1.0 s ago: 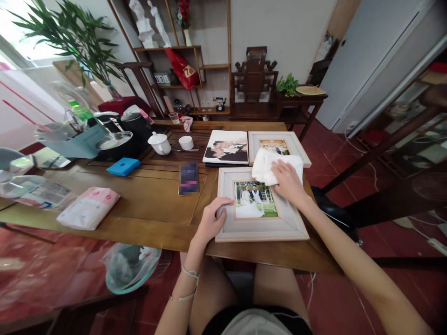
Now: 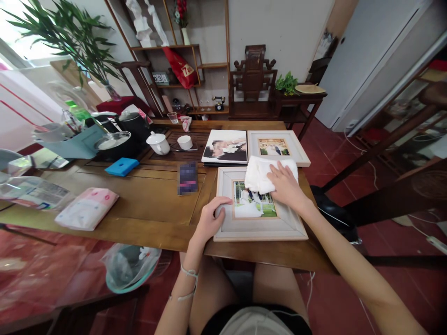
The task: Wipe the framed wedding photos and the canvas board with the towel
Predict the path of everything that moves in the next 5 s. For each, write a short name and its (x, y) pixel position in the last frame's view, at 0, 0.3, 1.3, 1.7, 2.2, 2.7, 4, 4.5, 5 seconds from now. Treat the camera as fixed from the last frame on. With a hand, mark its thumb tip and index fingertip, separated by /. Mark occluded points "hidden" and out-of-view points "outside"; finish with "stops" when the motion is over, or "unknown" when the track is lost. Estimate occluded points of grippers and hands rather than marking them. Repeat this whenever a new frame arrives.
white towel: (269, 174) (275, 244) (267, 200) (264, 190) (263, 211) (264, 189) (245, 180) (266, 236) (275, 168)
right hand: (274, 190)/(266, 178) (299, 256)/(270, 241) (284, 218)/(263, 202) (275, 206)/(261, 189) (278, 231)/(255, 217) (263, 204)/(254, 193) (257, 192)/(240, 187) (286, 252)/(257, 241) (279, 182)/(271, 171)

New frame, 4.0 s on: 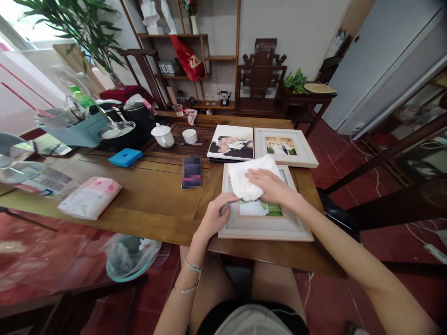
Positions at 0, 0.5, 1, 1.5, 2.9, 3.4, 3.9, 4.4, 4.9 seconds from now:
white towel: (251, 178) (272, 236) (282, 167) (269, 212) (270, 194) (277, 234) (278, 196) (265, 216) (278, 182)
left hand: (229, 206)/(241, 200) (228, 206)/(240, 201) (229, 206)/(240, 199) (228, 206)/(240, 199) (229, 204)/(236, 189) stops
right hand: (263, 191)/(246, 184) (292, 253)/(262, 240) (285, 182)/(278, 170) (283, 229)/(263, 209) (274, 213)/(260, 199) (310, 252)/(268, 235) (285, 216)/(265, 201) (288, 226)/(255, 211) (287, 200)/(271, 188)

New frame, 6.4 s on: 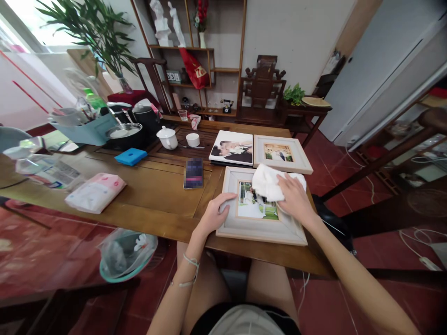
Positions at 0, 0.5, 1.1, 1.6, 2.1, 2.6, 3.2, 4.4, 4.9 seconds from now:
white towel: (276, 183) (257, 231) (242, 180) (265, 192) (255, 200) (269, 216) (260, 212) (272, 184) (268, 222)
left hand: (228, 206)/(237, 196) (228, 205)/(236, 194) (229, 205)/(236, 196) (230, 204)/(240, 195) (230, 189)/(240, 183) (230, 192)/(240, 185) (227, 195)/(238, 193) (233, 192)/(240, 183) (232, 192)/(241, 185)
right hand: (281, 197)/(275, 183) (278, 251)/(255, 235) (243, 190)/(230, 179) (269, 205)/(257, 195) (261, 218)/(247, 207) (281, 233)/(262, 220) (272, 231)/(252, 219) (273, 200)/(265, 180) (289, 231)/(263, 223)

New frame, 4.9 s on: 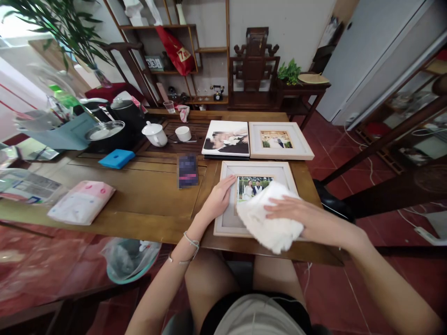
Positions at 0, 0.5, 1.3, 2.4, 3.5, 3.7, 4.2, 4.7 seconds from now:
white towel: (270, 217) (280, 192) (270, 178) (281, 172) (282, 183) (266, 224) (270, 172) (267, 191)
right hand: (293, 225)/(265, 219) (290, 212)/(268, 194) (277, 196)/(258, 179) (279, 184)/(264, 169) (285, 201)/(268, 189) (283, 240)/(257, 229) (274, 188)/(263, 170) (285, 207)/(263, 193)

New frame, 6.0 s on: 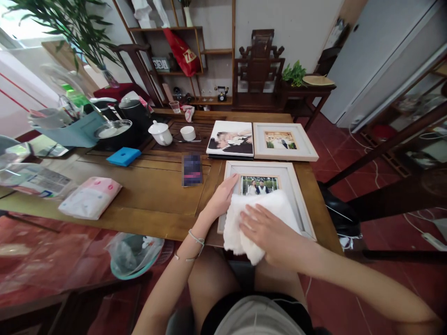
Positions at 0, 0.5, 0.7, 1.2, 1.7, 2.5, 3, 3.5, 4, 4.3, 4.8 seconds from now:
white towel: (257, 223) (289, 166) (291, 184) (282, 173) (257, 210) (261, 166) (283, 169) (260, 228) (287, 171) (264, 209) (286, 169)
right hand: (264, 246)/(239, 228) (295, 183)/(278, 166) (289, 198)/(278, 185) (285, 186)/(274, 172) (255, 232)/(239, 214) (260, 172)/(250, 166) (286, 179)/(271, 168) (279, 254)/(244, 244) (287, 184)/(276, 167) (267, 233)/(248, 215) (287, 183)/(276, 167)

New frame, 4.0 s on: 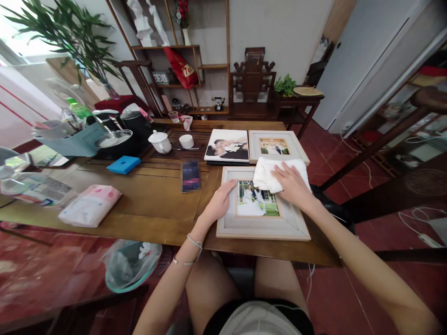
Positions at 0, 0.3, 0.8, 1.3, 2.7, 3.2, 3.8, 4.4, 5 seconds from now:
white towel: (280, 175) (260, 211) (279, 172) (259, 222) (259, 194) (277, 195) (286, 229) (242, 171) (262, 190)
left hand: (227, 194)/(239, 182) (229, 194)/(238, 180) (227, 194)/(239, 181) (227, 193)/(236, 180) (229, 191)/(237, 181) (235, 191)/(240, 183) stops
right hand: (281, 187)/(270, 171) (263, 234)/(245, 218) (281, 185)/(270, 171) (265, 240)/(246, 229) (257, 206)/(249, 200) (297, 204)/(273, 199) (293, 237)/(278, 236) (246, 180)/(233, 176) (261, 202)/(249, 199)

